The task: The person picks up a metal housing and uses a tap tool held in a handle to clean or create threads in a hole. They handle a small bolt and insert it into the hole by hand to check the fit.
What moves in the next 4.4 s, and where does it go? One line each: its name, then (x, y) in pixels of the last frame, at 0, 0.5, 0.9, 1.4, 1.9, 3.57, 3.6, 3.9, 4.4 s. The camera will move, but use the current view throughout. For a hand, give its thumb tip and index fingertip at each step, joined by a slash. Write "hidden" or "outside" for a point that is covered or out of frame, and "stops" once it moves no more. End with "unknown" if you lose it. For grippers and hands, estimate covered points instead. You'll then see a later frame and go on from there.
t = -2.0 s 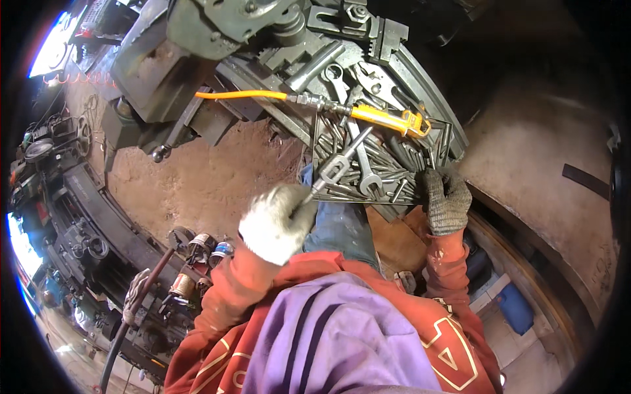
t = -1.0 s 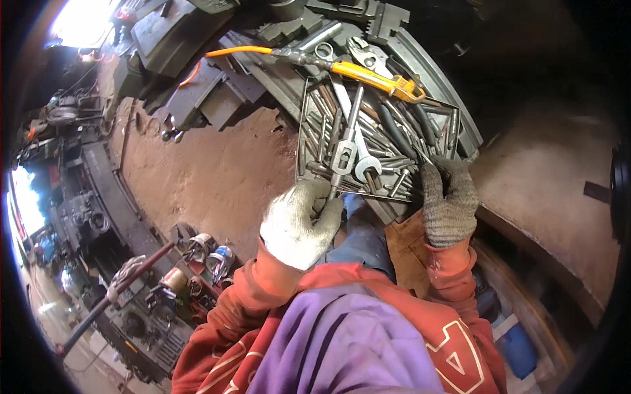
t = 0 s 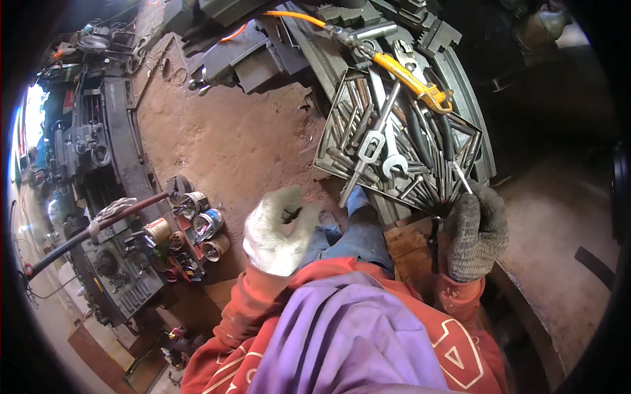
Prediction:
small steel thread tap: (461, 178) (426, 193) (427, 165) (429, 155) (429, 158) hidden hidden hidden hidden
small steel thread tap: hidden hidden hidden hidden (321, 146) (389, 145) (389, 145) (387, 147) (382, 149)
left hand: (305, 209)/(297, 192) (281, 224)/(276, 213) (331, 146)/(335, 120) (325, 156)/(335, 137) (293, 140)/(293, 142) (374, 163)/(377, 165) (375, 163)/(377, 165) (375, 159)/(379, 171) (369, 176)/(376, 173)
right hand: (464, 198)/(466, 190) (425, 207)/(435, 194) (432, 178)/(438, 165) (438, 169)/(442, 156) (436, 169)/(442, 152) (400, 159)/(391, 148) stops

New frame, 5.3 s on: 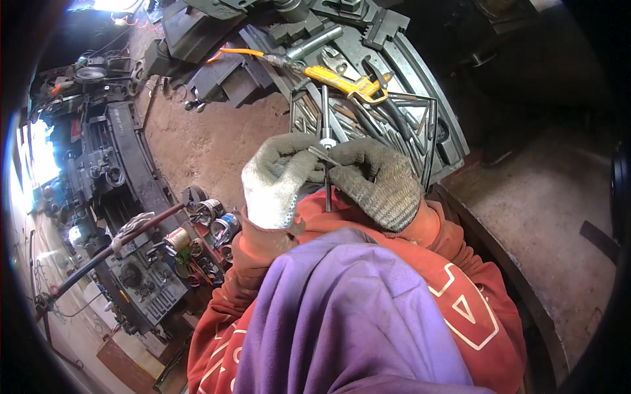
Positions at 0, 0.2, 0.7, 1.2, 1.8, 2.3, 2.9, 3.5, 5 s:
small steel thread tap: (328, 160) (330, 160) hidden hidden hidden hidden hidden hidden (368, 3)
small steel thread tap: (318, 153) (319, 159) (335, 143) (334, 142) (333, 146) (335, 151) (310, 162) (302, 160) outside
left hand: (309, 156)/(310, 141) (304, 165)/(307, 153) (332, 168)/(330, 153) (336, 172)/(328, 151) (338, 172)/(328, 154) (328, 171)/(320, 156) (310, 168)/(315, 161) (303, 167)/(308, 156) outside
right hand: (339, 174)/(336, 158) (342, 168)/(337, 150) (342, 150)/(335, 128) (343, 148)/(331, 124) (343, 151)/(330, 132) (345, 158)/(337, 132) (379, 211)/(383, 198) (415, 183)/(419, 176) (365, 28)/(366, 4)

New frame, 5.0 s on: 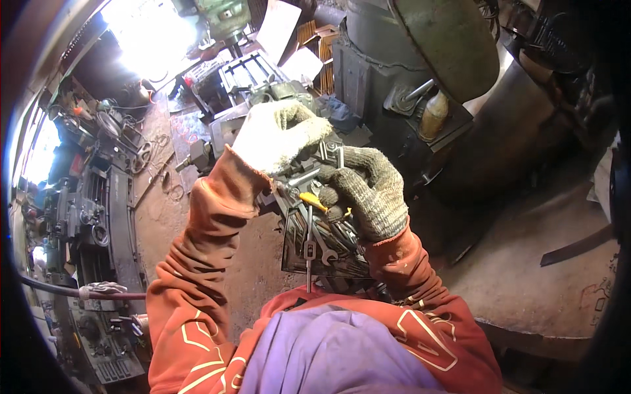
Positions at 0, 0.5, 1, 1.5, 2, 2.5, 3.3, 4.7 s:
small steel thread tap: (340, 158) (360, 140) (374, 114) (367, 111) (382, 109) hidden hidden hidden
small steel thread tap: (323, 150) (348, 134) (366, 111) (359, 107) (375, 105) (352, 142) hidden hidden
left hand: (323, 126)/(318, 130) (351, 109)/(341, 111) (374, 85)/(358, 87) (368, 79)/(355, 84) (386, 82)/(371, 82) (350, 118)/(349, 124) (244, 165)/(240, 147) (238, 139)/(235, 119)
right hand: (337, 172)/(339, 158) (354, 154)/(356, 139) (371, 127)/(370, 113) (364, 120)/(359, 108) (378, 120)/(377, 107) (355, 211)/(357, 198) (294, 167)/(295, 145) (296, 104)/(297, 97)

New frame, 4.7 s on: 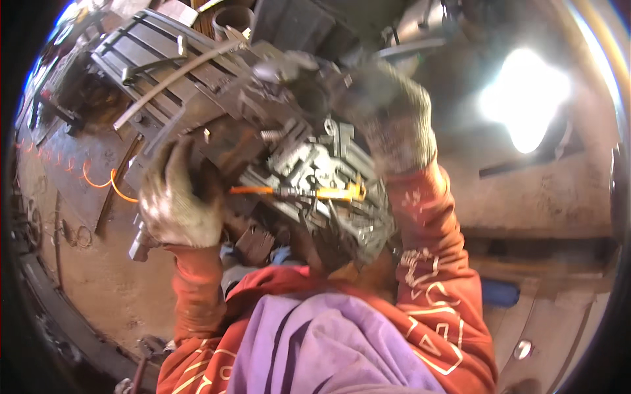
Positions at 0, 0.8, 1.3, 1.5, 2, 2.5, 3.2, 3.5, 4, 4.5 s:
steel tap wrench: (341, 236) (341, 236) (344, 229) (348, 225) (382, 226) (381, 237) (371, 230) (353, 223) (369, 225) (369, 225)
left hand: (198, 163)/(186, 135) (161, 155)/(142, 148) (176, 160)/(172, 148) (250, 211)/(250, 195) (329, 253)/(337, 226) (326, 240)/(336, 218) (320, 257)/(325, 247) (318, 256)/(326, 247) (326, 257)/(336, 247) (346, 235)/(342, 219)
right hand: (338, 96)/(338, 86) (363, 244)/(365, 233) (360, 251)/(358, 246) (367, 249)/(363, 239) (397, 241)/(390, 242) (396, 250)/(390, 250) (389, 244)/(382, 245) (371, 240)/(371, 233) (375, 247)/(384, 230) (346, 251)/(337, 251)

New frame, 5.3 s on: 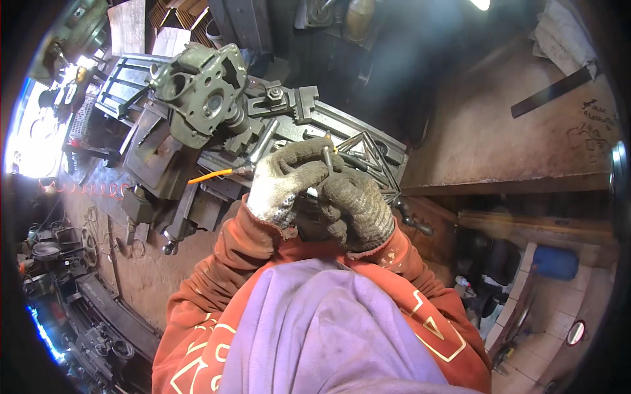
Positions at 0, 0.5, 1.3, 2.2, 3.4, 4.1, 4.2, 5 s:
short steel thread tap: (328, 160) (327, 158) (324, 164) (358, 58) (352, 63) (350, 72) (350, 74) (348, 89)
left hand: (321, 168)/(327, 146) (319, 166)/(325, 143) (319, 162)/(326, 152) (346, 57)/(354, 46) (341, 62)/(349, 50) (341, 68)/(348, 56) (341, 70)/(348, 58) (345, 67)/(349, 62)
right hand: (331, 190)/(309, 184) (330, 188)/(307, 182) (317, 192)/(300, 183) (352, 87)/(345, 99) (345, 86)/(341, 91) (343, 95)/(341, 93) (343, 97)/(340, 95) (331, 104)/(345, 109)

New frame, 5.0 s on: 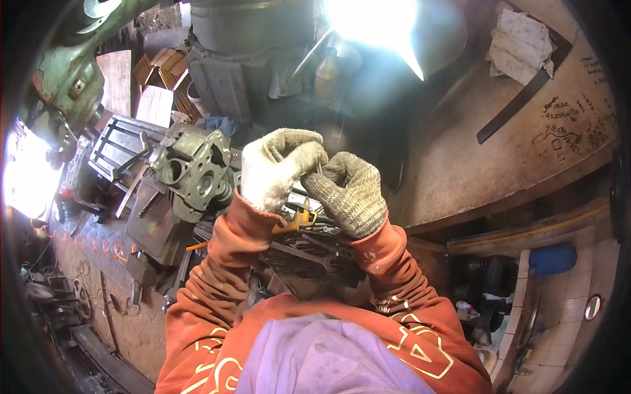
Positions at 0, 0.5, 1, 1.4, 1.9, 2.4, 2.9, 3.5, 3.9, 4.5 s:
short steel thread tap: (318, 164) (335, 80) (330, 67) (333, 67) (334, 66) (334, 68) (330, 65) (330, 67) (328, 71) (322, 78)
left hand: (314, 146)/(318, 139) (326, 76)/(337, 70) (316, 67)/(327, 60) (318, 67)/(328, 59) (320, 69)/(326, 58) (318, 71)/(323, 61) (315, 70)/(322, 58) (315, 71)/(323, 59) (314, 70)/(321, 60) (309, 61)/(316, 62)
right hand: (306, 179)/(318, 181) (324, 97)/(324, 107) (317, 91)/(317, 99) (326, 85)/(318, 97) (328, 82)/(317, 96) (331, 82)/(319, 97) (328, 80)/(322, 100) (328, 75)/(319, 95) (324, 81)/(320, 100) (317, 91)/(310, 112)

